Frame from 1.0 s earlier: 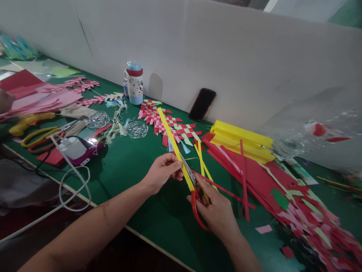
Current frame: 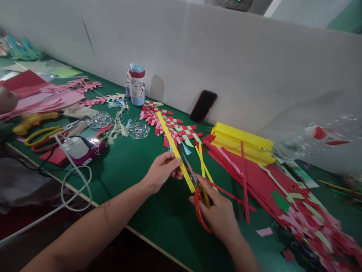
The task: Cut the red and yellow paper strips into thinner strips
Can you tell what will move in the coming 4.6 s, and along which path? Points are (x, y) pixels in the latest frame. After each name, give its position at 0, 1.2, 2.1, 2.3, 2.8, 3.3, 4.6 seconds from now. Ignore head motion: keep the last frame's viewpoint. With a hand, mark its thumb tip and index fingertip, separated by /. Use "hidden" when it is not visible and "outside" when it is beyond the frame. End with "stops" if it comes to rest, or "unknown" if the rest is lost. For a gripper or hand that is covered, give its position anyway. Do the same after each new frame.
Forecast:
red and yellow handled scissors: (198, 192) (207, 212) (214, 239) (233, 234) (249, 223) (252, 223) (247, 224)
yellow paper strip: (175, 151) (183, 179) (190, 195) (184, 187) (179, 180) (177, 184) (180, 181)
left hand: (184, 158)/(181, 162) (179, 155)/(175, 159) (194, 188)/(191, 187) (189, 180)/(186, 178) (176, 160)/(176, 149) (192, 154)/(189, 148) (185, 156)/(187, 150)
right hand: (192, 195)/(195, 175) (195, 216)/(196, 197) (206, 246)/(204, 220) (216, 234)/(220, 214) (246, 230)/(253, 215) (248, 236)/(258, 220) (246, 237)/(251, 219)

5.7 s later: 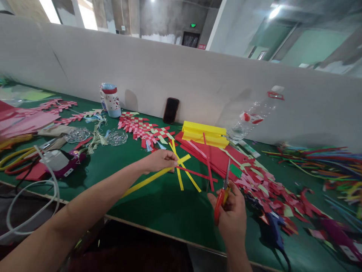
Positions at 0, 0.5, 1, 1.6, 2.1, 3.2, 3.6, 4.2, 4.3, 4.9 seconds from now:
red and yellow handled scissors: (223, 193) (189, 186) (175, 199) (170, 197) (170, 196) (170, 195) (170, 193) (171, 191) stops
yellow paper strip: (157, 175) (158, 180) (152, 168) (152, 166) (152, 165) (153, 164) (154, 164) (157, 164) stops
left hand: (178, 163)/(177, 164) (160, 149)/(156, 155) (146, 142)/(144, 147) (149, 143)/(146, 149) (148, 143)/(146, 149) (149, 144)/(148, 150) (150, 146)/(148, 150) (155, 153)/(153, 153) stops
right hand: (209, 192)/(225, 182) (177, 186)/(185, 170) (170, 204)/(173, 186) (165, 199)/(169, 183) (164, 200)/(169, 183) (164, 198)/(169, 181) (164, 198)/(169, 181) (165, 195)/(170, 178) stops

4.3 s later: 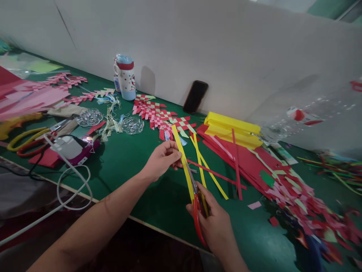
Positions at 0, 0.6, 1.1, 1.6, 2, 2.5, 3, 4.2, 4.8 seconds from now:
red and yellow handled scissors: (197, 198) (197, 195) (196, 194) (195, 194) (194, 193) (194, 192) (193, 192) (192, 190) (212, 190)
yellow paper strip: (184, 166) (187, 169) (187, 170) (188, 173) (187, 172) (190, 179) (188, 179) (190, 186) (178, 184)
left hand: (184, 153)/(179, 152) (186, 154)/(181, 154) (186, 156)/(181, 156) (188, 157)/(183, 156) (188, 157)/(183, 156) (191, 160)/(186, 158) (190, 155)/(184, 160) (194, 162)/(186, 166) (188, 160)/(182, 163)
right hand: (189, 202)/(194, 182) (190, 200)/(195, 180) (189, 200)/(195, 181) (189, 200)/(195, 180) (188, 198)/(195, 180) (189, 197)/(196, 178) (188, 198)/(195, 179) (189, 197)/(196, 178) (205, 195)/(216, 179)

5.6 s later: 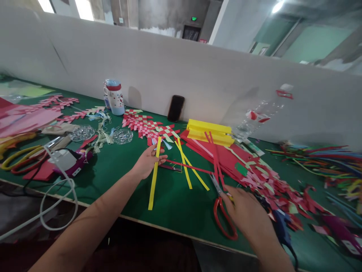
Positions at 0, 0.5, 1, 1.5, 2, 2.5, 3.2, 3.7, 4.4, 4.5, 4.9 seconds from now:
red and yellow handled scissors: (222, 201) (199, 198) stops
yellow paper strip: (155, 173) (155, 169) (156, 169) (156, 169) (155, 173) (156, 173) (159, 174) (160, 174) (150, 167) (149, 168) (158, 176)
yellow paper strip: (185, 164) (186, 166) (189, 152) (175, 168) (155, 168) (157, 168) (160, 168) (160, 167) (151, 164) (150, 165) (159, 173)
yellow paper strip: (192, 168) (192, 168) (192, 168) (192, 168) (192, 168) (192, 168) (182, 166) (182, 163) (146, 163) (146, 164) (156, 172)
red paper strip: (192, 168) (192, 168) (192, 168) (186, 163) (182, 159) (200, 148) hidden hidden hidden hidden hidden
small dark thread snips: (171, 168) (171, 168) (171, 168) (171, 168) (171, 168) (171, 168) (171, 168) (171, 168) (165, 165) (165, 165) (217, 156)
left hand: (161, 159)/(161, 144) (158, 146)/(161, 145) (156, 145)/(160, 145) (160, 149)/(160, 146) (150, 143)/(153, 143) unknown
right hand: (219, 192)/(218, 186) (178, 151)/(181, 148) (183, 139)/(185, 137) (161, 152)/(164, 151) (192, 162)/(192, 159) (204, 152)/(204, 153) (191, 173)/(193, 169) (198, 175)/(193, 173) (172, 169)/(169, 162) (172, 169)/(168, 164) (222, 165)/(219, 163)

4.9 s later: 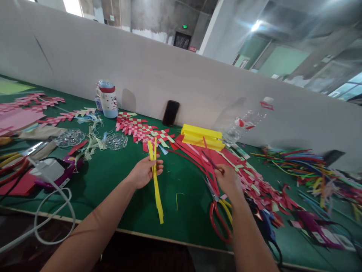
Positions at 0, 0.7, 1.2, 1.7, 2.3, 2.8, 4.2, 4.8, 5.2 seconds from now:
yellow paper strip: (156, 183) (167, 184) (171, 161) (172, 182) (150, 162) (148, 163) (161, 185) (152, 180) (154, 177)
yellow paper strip: (155, 179) (166, 183) (169, 161) (169, 181) (171, 169) (173, 159) stops
yellow paper strip: (156, 181) (183, 178) (204, 169) (198, 176) (170, 180) (183, 175) (179, 157) stops
red paper strip: hidden hidden hidden hidden hidden hidden (149, 176) (160, 171) (154, 184)
small dark thread snips: (210, 161) hidden hidden hidden hidden hidden (218, 170) stops
left hand: (157, 160)/(159, 156) (181, 161)/(181, 161) (180, 139)/(180, 140) (189, 167)/(188, 168) (153, 160)/(152, 163) (151, 160)/(149, 160) (164, 184)/(161, 186) (155, 179)/(154, 173) (160, 181)/(162, 175)
right hand: (216, 170)/(213, 167) (184, 158)/(183, 163) (200, 156)/(199, 162) (196, 156)/(195, 164) (171, 177)/(168, 172) (182, 163)/(181, 167) (161, 186)/(160, 186) (167, 180)/(166, 179) (163, 188)/(161, 187)

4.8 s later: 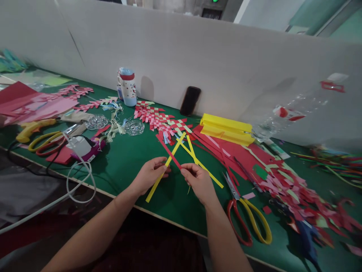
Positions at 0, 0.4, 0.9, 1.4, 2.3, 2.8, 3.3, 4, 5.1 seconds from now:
red paper strip: (174, 159) (167, 171) (189, 172) (186, 164) (194, 159) stops
left hand: (168, 167)/(167, 161) (173, 166)/(176, 162) (196, 172)/(195, 170) (193, 163)/(190, 167) (189, 169)/(190, 170) (188, 169)/(189, 172) (190, 167)/(187, 170) (189, 173)/(190, 170) (185, 159)/(189, 168)
right hand: (181, 168)/(180, 168) (175, 175)/(174, 174) (199, 148)/(196, 147) (188, 154)/(187, 156) (199, 150)/(193, 154) (208, 148)/(203, 152) (207, 148)/(200, 152) (208, 148)/(203, 152) (196, 151)/(196, 152)

